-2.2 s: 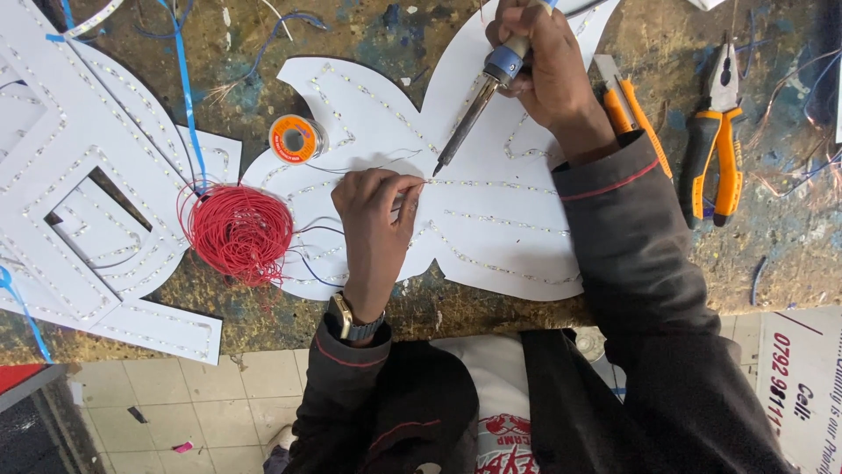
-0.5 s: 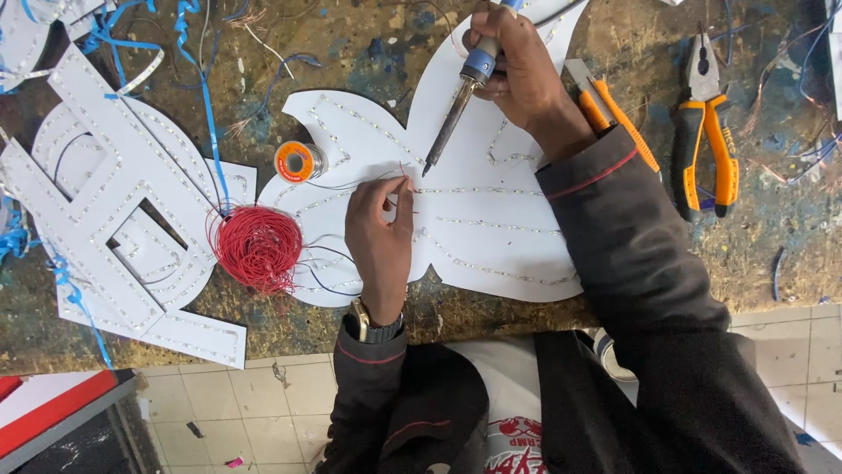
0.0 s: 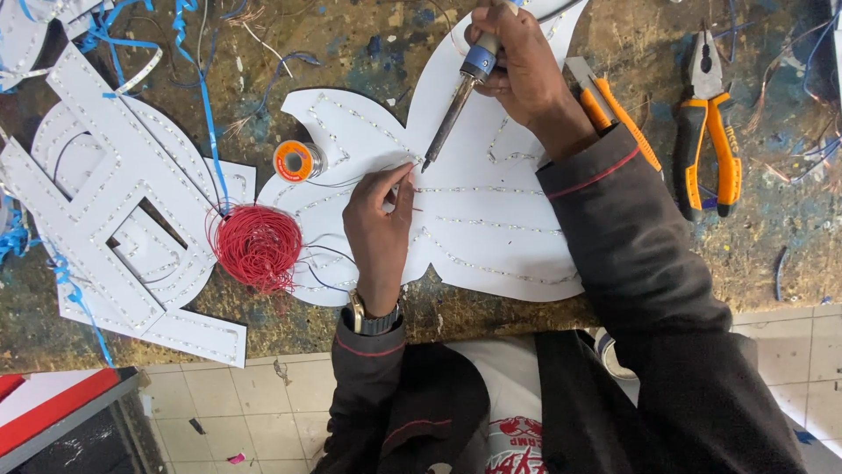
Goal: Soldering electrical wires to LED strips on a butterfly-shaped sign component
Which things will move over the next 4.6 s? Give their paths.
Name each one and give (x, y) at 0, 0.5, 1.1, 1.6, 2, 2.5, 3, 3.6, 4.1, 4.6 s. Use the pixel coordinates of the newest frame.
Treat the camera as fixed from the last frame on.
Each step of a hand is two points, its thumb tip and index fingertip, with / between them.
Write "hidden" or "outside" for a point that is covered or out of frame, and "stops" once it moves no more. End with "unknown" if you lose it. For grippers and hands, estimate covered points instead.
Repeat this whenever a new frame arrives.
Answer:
short red wire: (413, 192) (413, 190) (410, 198) (412, 204) (417, 188) (418, 216) (423, 169) stops
left hand: (407, 180)/(410, 165) (410, 176)/(410, 166) (407, 170)/(410, 164) (411, 185)/(407, 175) (412, 190)/(411, 189) (416, 184)/(413, 181) (429, 179)/(420, 174) (427, 173)/(424, 176) stops

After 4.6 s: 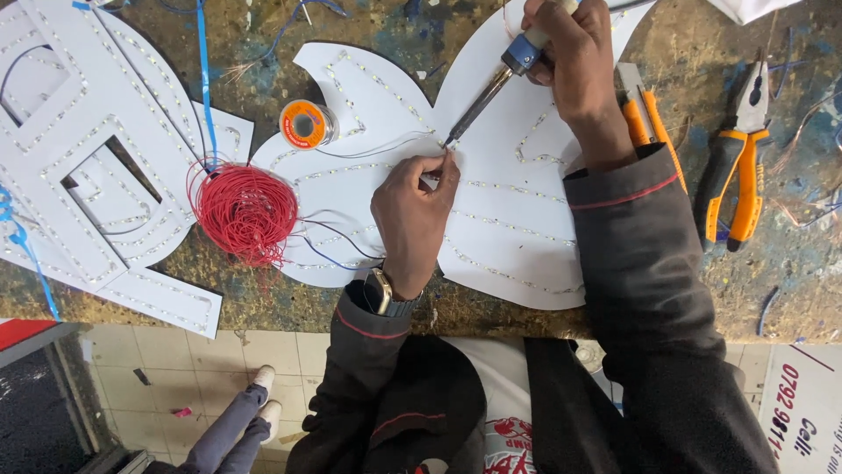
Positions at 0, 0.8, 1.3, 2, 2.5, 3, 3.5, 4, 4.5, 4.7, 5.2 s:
left hand: (449, 159)/(446, 169) (449, 160)/(443, 169) (450, 159)/(444, 168) (451, 160)/(446, 169) (450, 160)/(445, 169) (440, 162)/(431, 149) (442, 182)/(441, 174) (437, 180)/(441, 164) (439, 174)/(447, 156) stops

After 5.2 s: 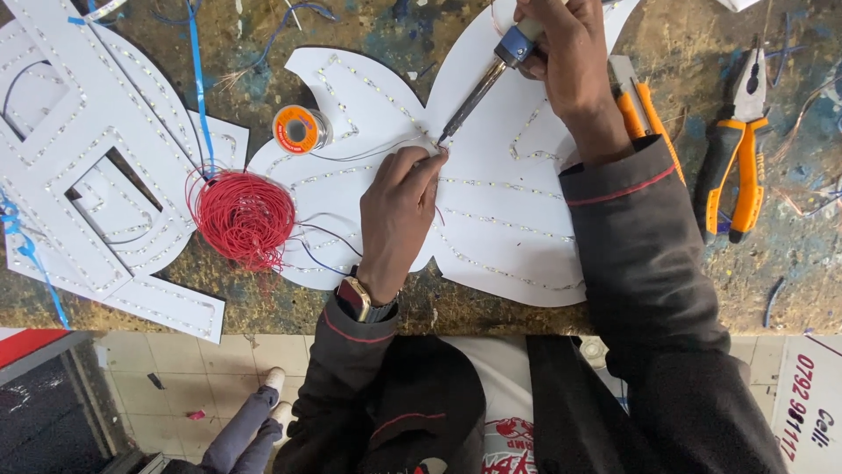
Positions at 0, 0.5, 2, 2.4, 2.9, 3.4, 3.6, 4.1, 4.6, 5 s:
silver solder wire strand: (371, 154) (371, 154) (423, 146) (417, 143) stops
left hand: (431, 173)/(443, 154) (425, 176)/(441, 159) (409, 146)/(416, 144) (408, 139)/(416, 137) (409, 138)/(416, 137) (411, 140)/(414, 139) (413, 138)/(415, 138) (414, 141)/(415, 142) (409, 141)/(416, 143) (407, 142)/(415, 143)
right hand: outside/(524, 21) outside/(531, 22) (523, 1)/(521, 24) (531, 5)/(543, 14) (528, 6)/(527, 19) (529, 5)/(520, 20) (526, 5)/(526, 16) (524, 5)/(518, 21) (522, 2)/(521, 21) (523, 7)/(532, 26)

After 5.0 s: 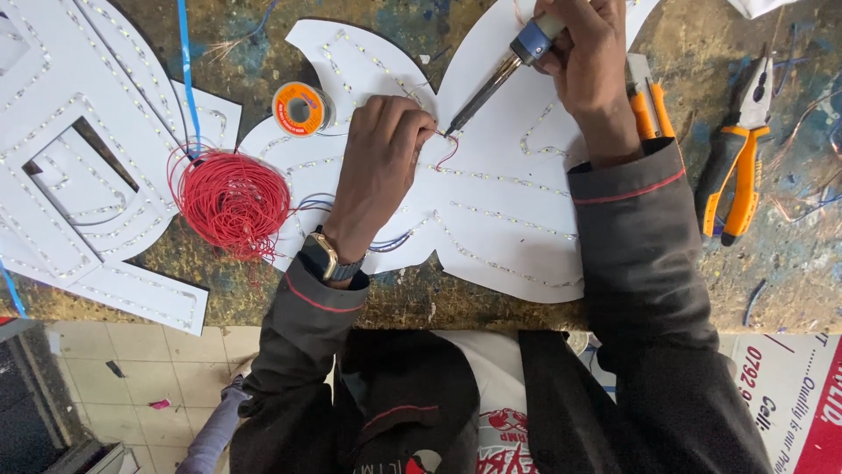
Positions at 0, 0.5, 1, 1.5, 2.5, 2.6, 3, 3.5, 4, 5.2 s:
right hand: outside/(557, 17) outside/(572, 17) outside/(546, 18) outside/(554, 17) (545, 4)/(555, 21) (543, 3)/(561, 26) outside/(552, 25) (548, 2)/(553, 16) (549, 2)/(557, 21) outside/(553, 12)

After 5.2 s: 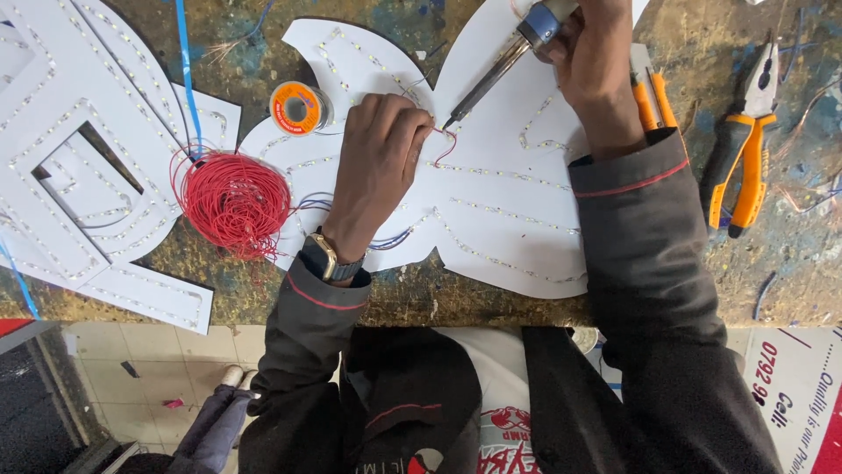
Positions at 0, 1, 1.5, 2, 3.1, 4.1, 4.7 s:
blue-handled soldering iron: (537, 28) (537, 29) (539, 30) (544, 26) (549, 27) outside outside
silver solder wire strand: (438, 129) (407, 98) (403, 98) hidden hidden hidden hidden
left hand: (426, 127)/(425, 130) (390, 152)/(420, 145) (421, 150)/(431, 140) (431, 152)/(432, 151) (423, 151)/(456, 147) (413, 132)/(456, 143) (419, 159)/(441, 150)
right hand: outside/(548, 1) outside outside outside outside outside outside

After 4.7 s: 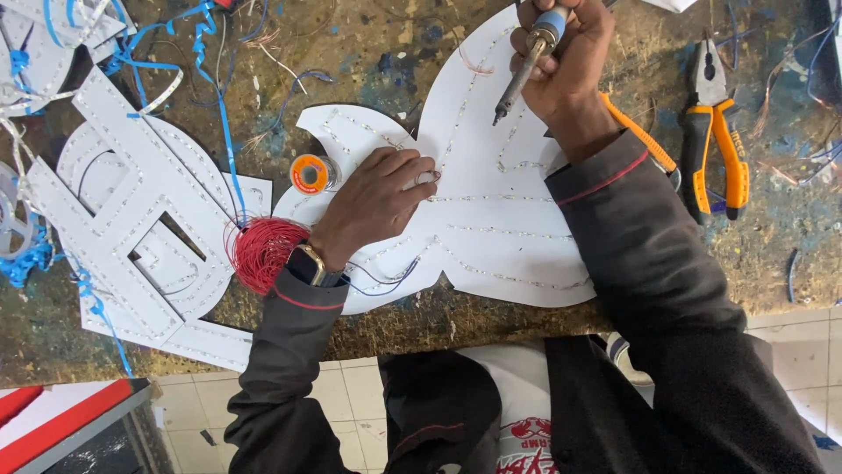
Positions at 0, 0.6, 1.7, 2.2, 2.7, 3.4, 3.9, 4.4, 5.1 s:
blue-handled soldering iron: (543, 34) (526, 45) (498, 123) (536, 97) (534, 97) (532, 97) (516, 111) (506, 116) (493, 122)
left hand: (414, 196)/(431, 186) (418, 193)/(422, 185) (419, 188)/(415, 191) (431, 197)/(436, 193) (429, 182)/(426, 164) (423, 188)/(427, 180) (424, 194)/(425, 191) (416, 192)/(423, 191) (415, 192)/(419, 190)
right hand: outside/(550, 16) (532, 1)/(526, 22) (512, 83)/(504, 105) (553, 47)/(544, 74) (553, 49)/(542, 75) (553, 54)/(543, 77) (531, 70)/(523, 92) (524, 76)/(514, 100) (506, 80)/(498, 102)

